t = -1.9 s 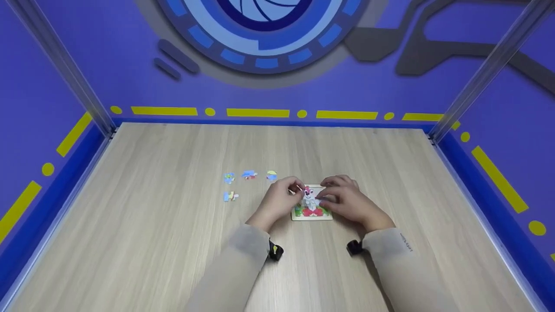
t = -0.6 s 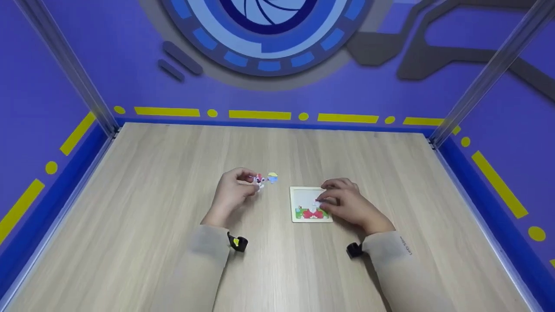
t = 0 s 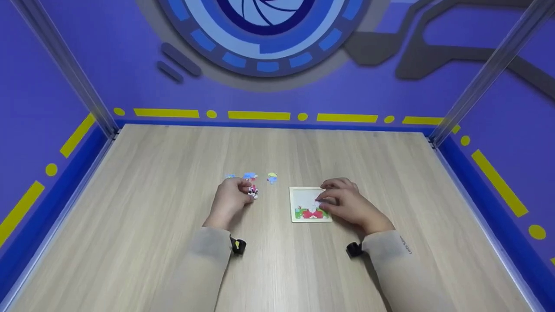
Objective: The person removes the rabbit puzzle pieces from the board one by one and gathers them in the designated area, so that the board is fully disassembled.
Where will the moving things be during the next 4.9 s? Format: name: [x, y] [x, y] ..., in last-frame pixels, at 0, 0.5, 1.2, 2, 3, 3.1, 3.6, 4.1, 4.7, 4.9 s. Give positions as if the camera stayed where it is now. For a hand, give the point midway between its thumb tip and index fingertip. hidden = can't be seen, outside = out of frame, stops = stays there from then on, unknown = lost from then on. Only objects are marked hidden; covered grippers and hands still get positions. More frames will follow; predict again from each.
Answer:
left hand: [256, 196] [252, 199] [273, 186] [318, 193] [320, 210] [320, 210] [320, 207] [320, 205] stops

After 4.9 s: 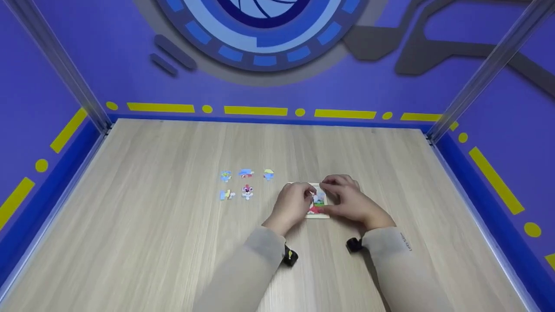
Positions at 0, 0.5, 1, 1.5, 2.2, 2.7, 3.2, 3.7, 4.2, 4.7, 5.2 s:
pale blue and white puzzle piece: [318, 198] [318, 196] [285, 191] [268, 191] stops
left hand: [316, 198] [316, 195] [285, 191] [268, 190] [266, 190] [286, 184] [299, 203] [301, 209] stops

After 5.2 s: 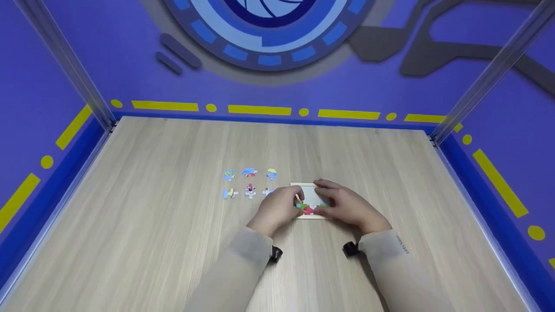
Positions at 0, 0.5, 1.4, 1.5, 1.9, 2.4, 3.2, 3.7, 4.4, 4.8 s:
mostly green puzzle piece: [301, 206] [301, 205] [254, 206] [247, 209] [228, 215] stops
left hand: [304, 210] [305, 202] [257, 204] [250, 206] [232, 213] [230, 215] [233, 210] [260, 203] [314, 199] [312, 202]

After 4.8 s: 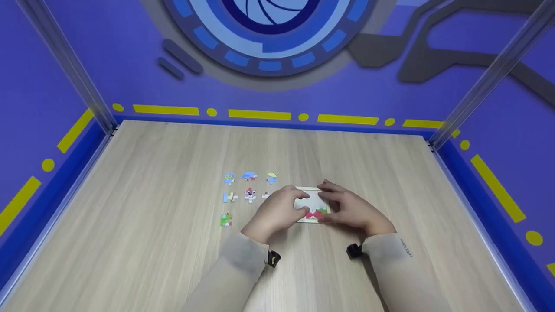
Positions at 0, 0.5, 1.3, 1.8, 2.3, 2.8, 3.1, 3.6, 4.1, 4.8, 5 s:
red and white puzzle piece: [312, 215] [311, 214] [312, 214] [312, 214] [313, 214] [313, 216] [311, 215] [281, 208] [254, 211] [250, 217] [251, 217]
left hand: [311, 206] [308, 216] [309, 217] [310, 215] [309, 217] [310, 217] [308, 215] [279, 209] [251, 212] [250, 219] [250, 219]

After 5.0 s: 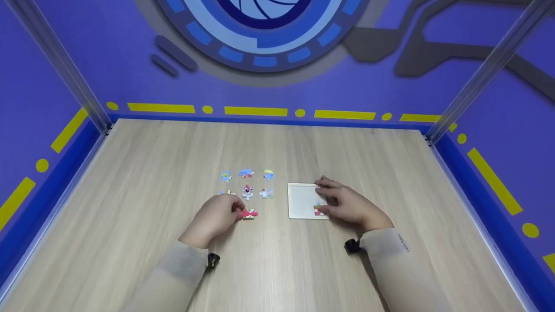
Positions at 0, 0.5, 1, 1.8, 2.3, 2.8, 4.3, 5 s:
green and red puzzle piece: [319, 210] [319, 210] [319, 210] [319, 210] [319, 210] [320, 209] [305, 205] [280, 200]
left hand: [247, 216] [248, 215] [269, 207] [305, 206] [317, 210] [319, 213] [305, 204] [280, 201]

